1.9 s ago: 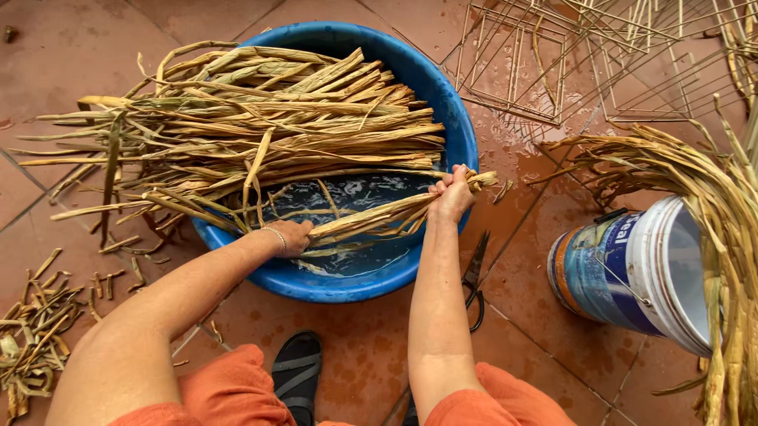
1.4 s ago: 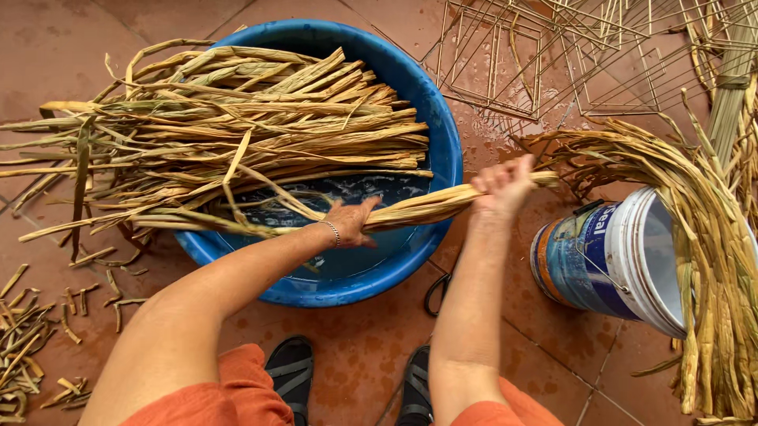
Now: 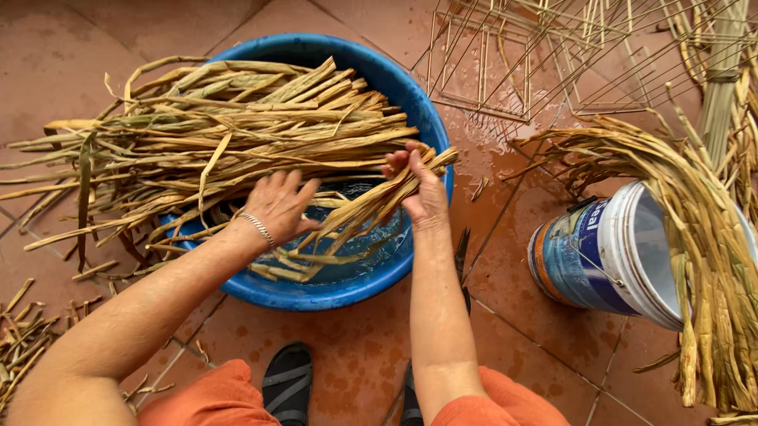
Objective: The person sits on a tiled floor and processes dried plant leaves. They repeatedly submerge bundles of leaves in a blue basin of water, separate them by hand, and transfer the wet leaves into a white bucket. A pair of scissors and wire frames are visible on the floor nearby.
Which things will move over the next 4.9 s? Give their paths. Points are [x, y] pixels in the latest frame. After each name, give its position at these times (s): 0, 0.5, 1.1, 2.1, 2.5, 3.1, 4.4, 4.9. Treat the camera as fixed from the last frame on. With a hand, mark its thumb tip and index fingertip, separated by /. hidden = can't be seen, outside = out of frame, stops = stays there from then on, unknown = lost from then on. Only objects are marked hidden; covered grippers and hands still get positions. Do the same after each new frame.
small bundle of dried leaves: [367, 207] [342, 207] [324, 195] [329, 202] [336, 208] [339, 201] [410, 163] [351, 219]
left hand: [321, 232]/[310, 191] [359, 192]/[362, 168] [350, 168]/[346, 159] [348, 169]/[350, 168] [361, 186]/[365, 181] [361, 182]/[358, 178] [297, 213]/[292, 208] [302, 232]/[306, 220]
right hand: [417, 152]/[409, 147] [372, 156]/[374, 123] [383, 103]/[367, 88] [355, 161]/[352, 147] [358, 153]/[355, 147] [346, 154]/[341, 142] [625, 101]/[581, 127] [368, 153]/[372, 162]

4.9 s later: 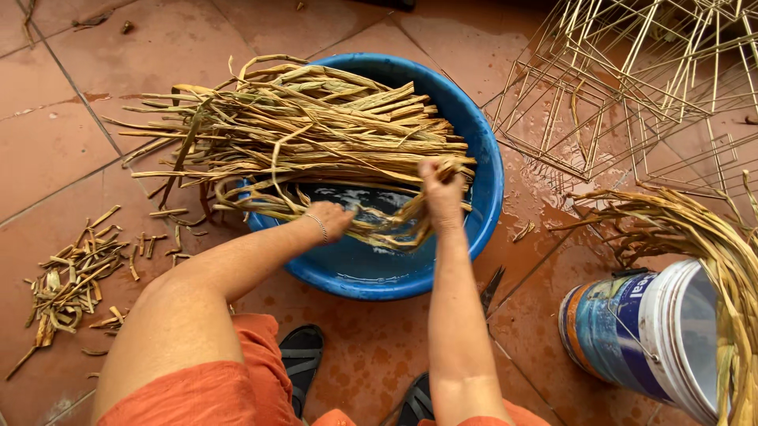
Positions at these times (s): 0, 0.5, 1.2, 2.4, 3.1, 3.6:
small bundle of dried leaves: [391, 222] [369, 243] [414, 191] outside outside outside
left hand: [343, 223]/[348, 213] [336, 258]/[337, 253] [398, 216]/[404, 151] [521, 173]/[514, 164] [496, 227]/[510, 214] [441, 229]/[447, 220]
right hand: [425, 163]/[426, 173] [393, 222]/[398, 221] [437, 116]/[431, 121] outside outside outside

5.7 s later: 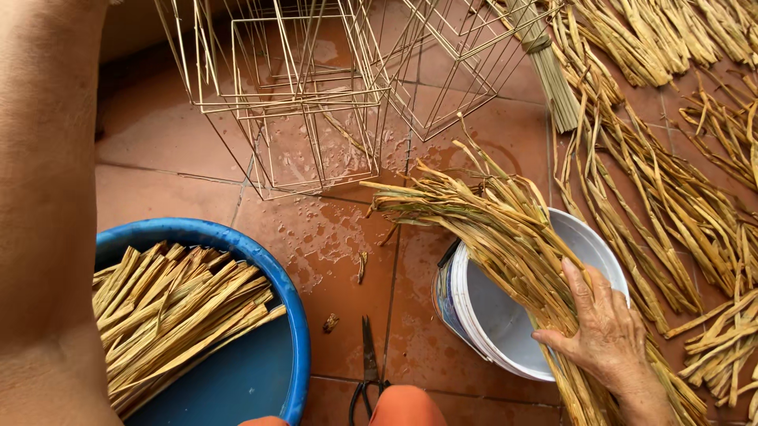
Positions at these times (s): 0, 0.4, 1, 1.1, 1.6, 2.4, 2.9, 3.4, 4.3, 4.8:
large bundle of dried leaves: [527, 254] [527, 254] [527, 254] [527, 254] [527, 254] [523, 273] [333, 312] [53, 359] hidden hidden
box-shaped wire frame: [456, 53] [456, 53] [456, 53] [456, 53] [456, 53] [456, 53] [456, 53] [456, 53] [507, 34] [489, 43]
right hand: [537, 341]/[566, 261] [540, 347]/[568, 264] [545, 344]/[573, 268] [547, 346]/[577, 269] [570, 313]/[589, 254] [542, 364]/[550, 277] outside/[414, 308] outside/[150, 358] [440, 77]/[451, 63] [426, 19]/[424, 24]

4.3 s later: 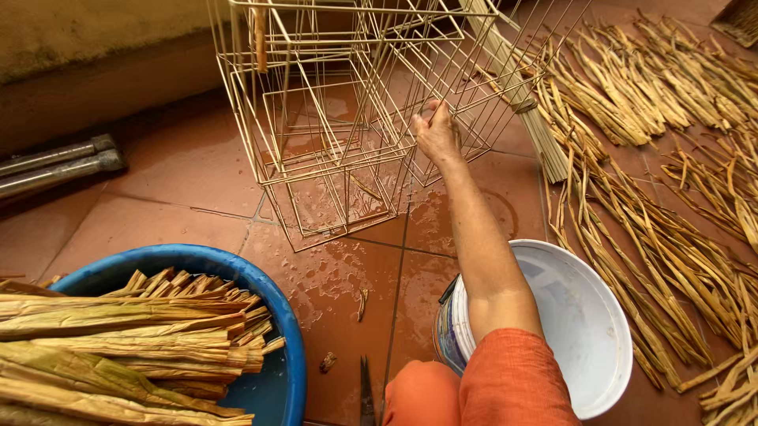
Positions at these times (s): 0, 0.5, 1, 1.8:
large bundle of dried leaves: hidden hidden [100, 343] [100, 306]
right hand: [422, 119]/[431, 109] [411, 75]/[410, 79] [430, 80]/[428, 85] [295, 340]/[234, 232]

